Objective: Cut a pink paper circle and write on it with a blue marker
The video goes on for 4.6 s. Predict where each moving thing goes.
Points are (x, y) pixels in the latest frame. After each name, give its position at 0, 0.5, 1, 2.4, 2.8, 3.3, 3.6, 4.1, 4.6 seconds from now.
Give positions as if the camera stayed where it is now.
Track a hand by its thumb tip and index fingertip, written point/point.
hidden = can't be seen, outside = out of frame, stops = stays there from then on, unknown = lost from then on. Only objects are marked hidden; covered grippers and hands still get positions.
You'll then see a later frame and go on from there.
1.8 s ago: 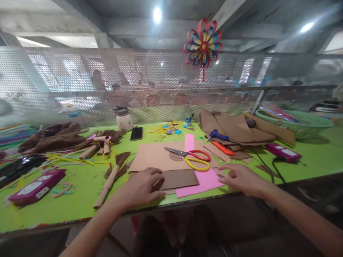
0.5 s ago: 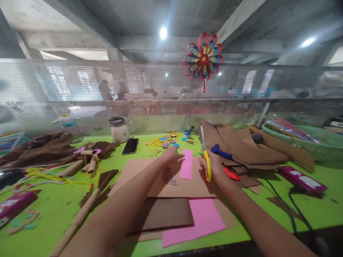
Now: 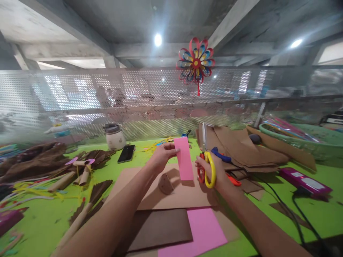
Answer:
red and yellow handled scissors: (206, 158) (201, 168) (207, 161) (168, 188) (169, 190) (170, 191) (171, 191) stops
long pink paper strip: (184, 159) (175, 174) (182, 167) (153, 147) (159, 151) stops
left hand: (181, 146)/(181, 147) (169, 179)/(169, 176) (162, 164)/(173, 168) (139, 157)/(141, 153) (145, 159)/(148, 155) (147, 161)/(150, 157) stops
right hand: (196, 156)/(199, 157) (189, 161)/(191, 164) (192, 162)/(200, 152) (154, 187)/(159, 195) (156, 190)/(160, 186) (158, 193)/(162, 194) (158, 194)/(162, 191) (160, 190)/(164, 188) (160, 190)/(164, 188)

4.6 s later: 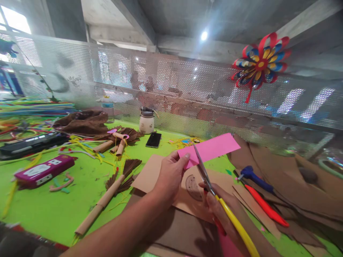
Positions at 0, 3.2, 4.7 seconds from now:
red and yellow handled scissors: (216, 196) hidden (223, 191)
long pink paper strip: (209, 149) (226, 187) (281, 249)
left hand: (195, 154)/(196, 151) (191, 158)/(192, 156) (193, 160)/(194, 161)

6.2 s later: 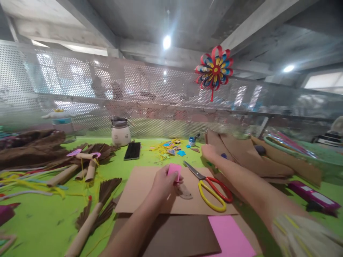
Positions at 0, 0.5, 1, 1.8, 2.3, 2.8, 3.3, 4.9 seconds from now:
small pink paper piece: (175, 172) (177, 173) (177, 173) (177, 171) (180, 170) (182, 167) (181, 163) (191, 169)
left hand: (178, 173)/(178, 172) (180, 176)/(179, 175) (182, 176)/(180, 176) (174, 168)/(180, 170) (181, 168)/(180, 172) (181, 166)/(181, 172) (183, 161)/(182, 166) (190, 166)/(193, 169)
right hand: (200, 153)/(201, 149) (199, 152)/(200, 149) (201, 153)/(203, 150) (216, 188)/(205, 177) (210, 187)/(209, 182) unknown

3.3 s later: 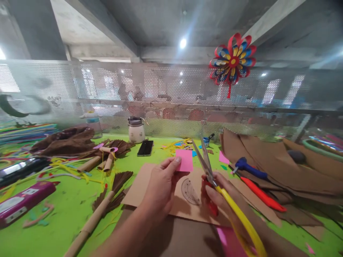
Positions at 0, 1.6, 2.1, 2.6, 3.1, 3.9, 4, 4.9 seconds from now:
red and yellow handled scissors: (218, 189) hidden (210, 191) (210, 191) (210, 192) (209, 193) (209, 193) (210, 191)
small pink paper piece: (184, 161) (194, 168) (192, 167) (190, 167) (189, 167) (186, 166) stops
left hand: (186, 159)/(185, 164) (193, 164)/(197, 168) (192, 163)/(195, 168) (192, 162)/(192, 169) (190, 160)/(190, 167) (187, 159)/(188, 164) (186, 158)/(187, 164) (187, 159)/(185, 167)

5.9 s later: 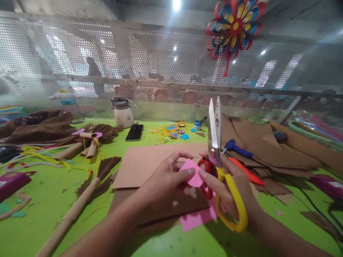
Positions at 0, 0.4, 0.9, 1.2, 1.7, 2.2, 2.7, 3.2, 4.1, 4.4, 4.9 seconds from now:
red and yellow handled scissors: (219, 168) (217, 166) (201, 177) (200, 180) (200, 182) stops
small pink paper piece: (192, 173) (185, 157) (166, 145) (175, 149) (177, 151) (178, 151) (177, 151) (177, 151) (175, 151) (173, 150) (171, 149)
left hand: (201, 170)/(196, 163) (191, 159)/(191, 162) (172, 144)/(174, 144) (180, 150)/(184, 150) (183, 152)/(186, 154) (183, 152)/(186, 158) (183, 152)/(187, 158) (183, 152)/(187, 156) (182, 150)/(185, 149) (180, 150)/(184, 149) (177, 149)/(180, 151)
right hand: (199, 173)/(200, 158) (198, 166)/(198, 156) (189, 179)/(184, 169) (192, 181)/(181, 169) (192, 183)/(181, 166) (193, 185)/(181, 168) (194, 185)/(181, 168) (196, 185)/(181, 169) (196, 186)/(182, 172) (196, 184)/(182, 172) (193, 184)/(182, 175)

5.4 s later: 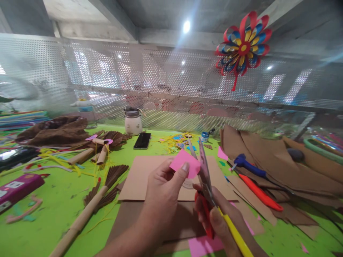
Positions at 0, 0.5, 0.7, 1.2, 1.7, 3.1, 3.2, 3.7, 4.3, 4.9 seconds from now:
red and yellow handled scissors: (215, 203) (215, 204) (215, 204) (215, 204) (213, 205) (214, 205) (214, 205) (214, 205) (220, 191) (240, 183)
small pink paper piece: (186, 163) (186, 163) (186, 163) (184, 162) (183, 160) (183, 161) (183, 161) (182, 160) (186, 163) (209, 188)
left hand: (192, 163)/(195, 162) (191, 163)/(195, 163) (191, 163)/(195, 162) (189, 162)/(193, 163) (187, 160)/(190, 173) (188, 161)/(192, 165) (188, 160)/(193, 166) (187, 160)/(190, 161) (193, 162)/(192, 167) (207, 184)/(209, 198)
right hand: (209, 203)/(192, 188) (209, 204)/(193, 190) (209, 204)/(193, 191) (208, 204)/(193, 193) (207, 204)/(192, 193) (207, 203)/(192, 194) (206, 203)/(192, 194) (204, 202)/(193, 197) (213, 182)/(202, 180) (221, 176)/(213, 167)

